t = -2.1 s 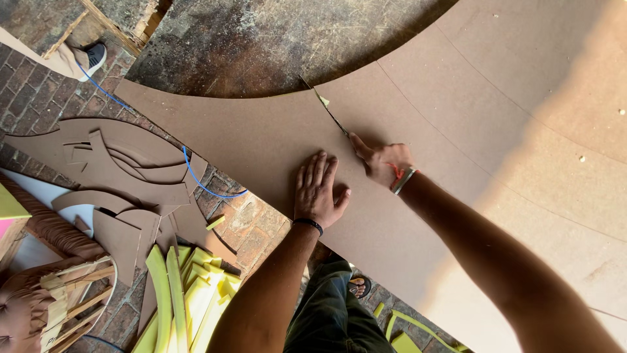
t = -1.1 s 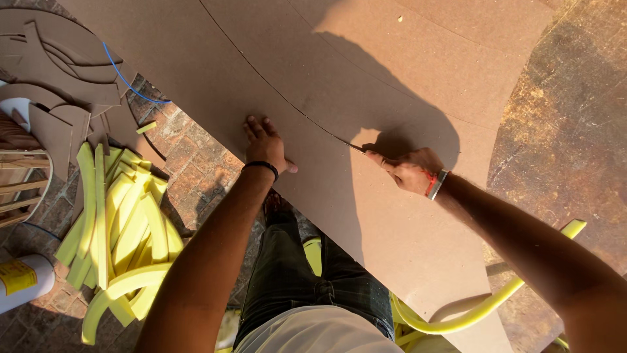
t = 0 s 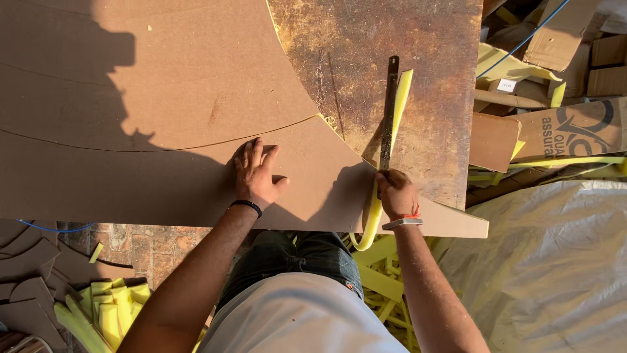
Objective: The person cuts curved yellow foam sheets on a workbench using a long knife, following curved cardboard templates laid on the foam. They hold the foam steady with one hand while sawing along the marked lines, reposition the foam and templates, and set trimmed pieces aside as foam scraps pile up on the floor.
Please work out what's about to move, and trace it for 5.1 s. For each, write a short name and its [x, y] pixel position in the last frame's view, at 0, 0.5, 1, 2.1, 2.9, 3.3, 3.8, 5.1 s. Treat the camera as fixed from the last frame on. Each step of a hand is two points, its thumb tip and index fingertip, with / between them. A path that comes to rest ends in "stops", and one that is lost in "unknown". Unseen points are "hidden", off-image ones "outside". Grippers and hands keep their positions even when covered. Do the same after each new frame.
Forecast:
long metal knife blade: [389, 116] [286, 113] [173, 109] outside [286, 162] [265, 178] [380, 282] [432, 218]
long curved yellow foam piece with cardboard backing: [108, 184] [157, 179] [128, 172] outside [118, 212] [81, 210] [78, 238] [141, 327]
left hand: [285, 182]/[275, 147] [186, 191]/[168, 174] [144, 207]/[133, 166] [76, 124]/[38, 73] [167, 227]/[163, 171] [116, 224]/[127, 169] [187, 220]/[197, 190] [370, 226]/[380, 196]

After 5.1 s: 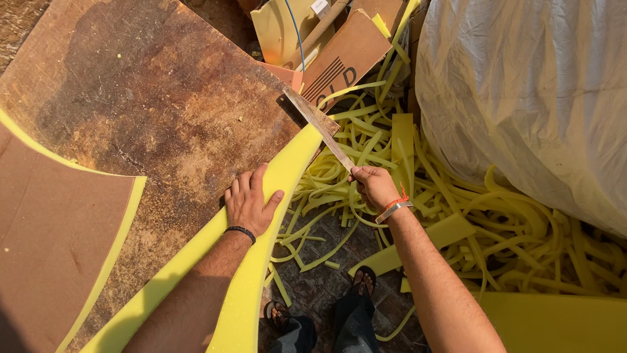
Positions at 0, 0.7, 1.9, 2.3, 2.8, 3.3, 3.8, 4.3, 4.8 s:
long metal knife blade: [319, 130] [326, 167] [302, 148] [287, 177] [277, 282] [277, 284] [293, 258] [316, 252] [332, 237]
long curved yellow foam piece with cardboard backing: [220, 319] [220, 319] [220, 319] [220, 319] [220, 319] [220, 319] [220, 319] outside [153, 307]
left hand: [283, 192]/[263, 164] [282, 187]/[265, 162] [280, 176]/[263, 147] [275, 172]/[257, 136] [258, 169]/[260, 132] [240, 251]/[230, 220] [260, 202]/[247, 172] [192, 303]/[183, 254] [250, 249]/[232, 206]
right hand: [360, 175]/[357, 187] [363, 212]/[356, 223] [301, 225]/[294, 235] [289, 254]/[283, 266] [283, 327]/[277, 337] [285, 327]/[279, 340] [304, 311]/[298, 325] [308, 328]/[301, 336] [308, 274]/[299, 278]

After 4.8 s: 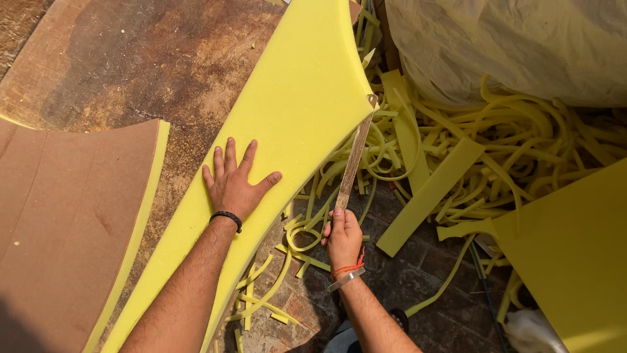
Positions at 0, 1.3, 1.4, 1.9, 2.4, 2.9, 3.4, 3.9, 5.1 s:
long metal knife blade: [357, 153] [293, 169] [293, 168] [257, 276] [239, 262] [223, 297] outside outside outside
long curved yellow foam piece with cardboard backing: [191, 260] [211, 234] [220, 221] [220, 221] [220, 221] [220, 221] [220, 221] [220, 221] [181, 322]
left hand: [280, 180]/[251, 145] [210, 261]/[205, 223] [208, 297]/[198, 257] [215, 287]/[204, 252] [211, 277]/[200, 240] outside [202, 339]/[192, 301] [194, 323]/[171, 277] outside
right hand: [343, 199]/[334, 208] [283, 245]/[275, 256] [279, 251]/[270, 262] [252, 317]/[245, 329] [239, 341]/outside outside outside outside outside

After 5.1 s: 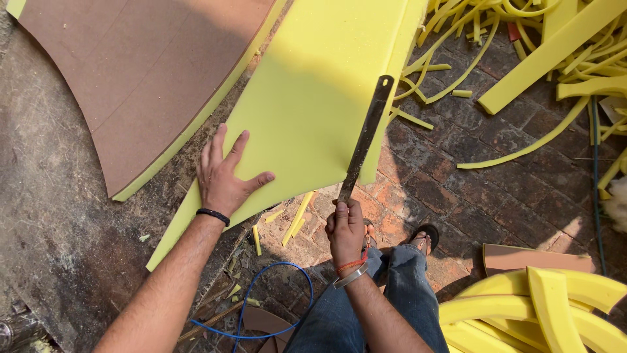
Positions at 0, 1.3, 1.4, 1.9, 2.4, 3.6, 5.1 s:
long metal knife blade: [366, 137] [471, 26] [406, 96] [363, 140] [351, 127] [381, 201] outside
long curved yellow foam piece with cardboard backing: [358, 20] outside outside outside outside outside outside
thin curved yellow foam offcut: hidden hidden hidden hidden hidden [372, 145] outside
left hand: [276, 177]/[247, 131] [349, 93]/[326, 42] [350, 93]/[328, 41] [357, 83]/[341, 36] [358, 62]/[353, 24] [363, 66]/[361, 29] [345, 105]/[339, 75]
right hand: [342, 208]/[335, 212] [401, 126]/[388, 135] [379, 148]/[368, 158] [340, 188]/[330, 195] [313, 210]/[304, 217] [339, 261]/[329, 262] [597, 38]/[578, 48]

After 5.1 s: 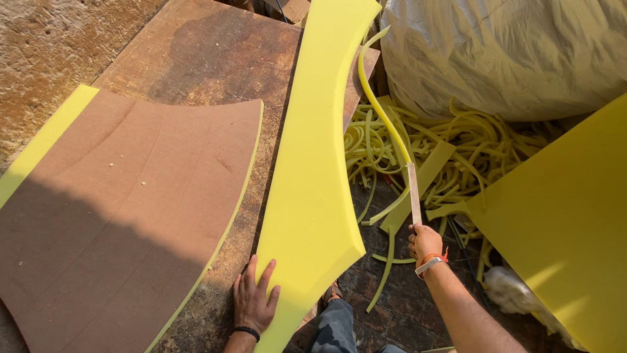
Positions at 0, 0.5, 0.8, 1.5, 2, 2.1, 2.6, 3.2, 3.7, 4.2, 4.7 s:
long metal knife blade: [413, 194] [342, 152] [335, 147] [320, 99] [267, 118] [256, 148] [236, 245] [218, 225] [354, 75] [356, 98] [357, 115]
long curved yellow foam piece with cardboard backing: [313, 137] [312, 124] [311, 148] [297, 65] [199, 108] [190, 167] [251, 294] [235, 306] [219, 291] [283, 189] [283, 195]
thin curved yellow foam offcut: [390, 126] [416, 94] stops
left hand: [277, 285]/[270, 260] [300, 207]/[259, 192] [297, 204]/[273, 210] [310, 199]/[298, 206] [268, 183]/[243, 189] [268, 204]/[246, 210] [295, 270]/[293, 270] [278, 279]/[280, 283] [316, 198]/[317, 205] [346, 112]/[324, 109] [342, 122]/[320, 119]
right hand: [412, 222]/[406, 227] [344, 190]/[344, 197] [341, 178]/[339, 183] [344, 150]/[344, 157] [331, 123]/[331, 120] [323, 130]/[324, 124] [270, 195]/[268, 189] [263, 199]/[264, 199] [387, 98]/[388, 104] [389, 110]/[393, 115] [384, 124]/[389, 130]

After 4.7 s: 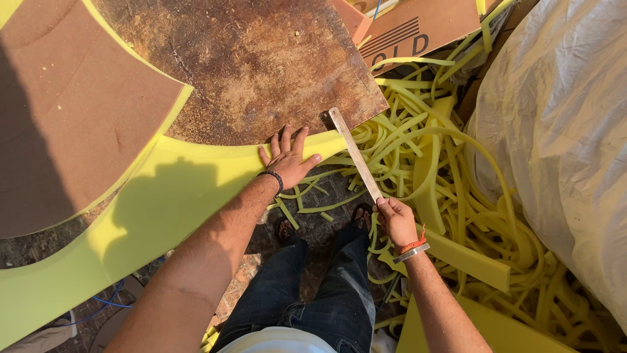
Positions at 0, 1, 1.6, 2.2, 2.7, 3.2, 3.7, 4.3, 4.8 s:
long metal knife blade: [356, 154] [376, 181] [347, 157] [354, 145] [293, 194] [289, 186] [290, 171] [238, 218] [247, 188]
long curved yellow foam piece with cardboard backing: [49, 289] [117, 236] [156, 239] stops
left hand: [319, 157]/[305, 130] [313, 171]/[315, 136] [299, 173]/[307, 143] [336, 147]/[345, 117] [321, 144]/[333, 111] [245, 198]/[249, 165] [269, 166]/[277, 138] [211, 214]/[214, 186] [231, 192]/[237, 162]
right hand: [376, 191]/[373, 204] [362, 237]/[353, 241] [320, 191]/[310, 191] [317, 189]/[307, 190] [273, 219]/[265, 219] [261, 222]/[253, 223] [255, 219]/[246, 221] [219, 245]/[213, 246] [220, 234]/[213, 237]

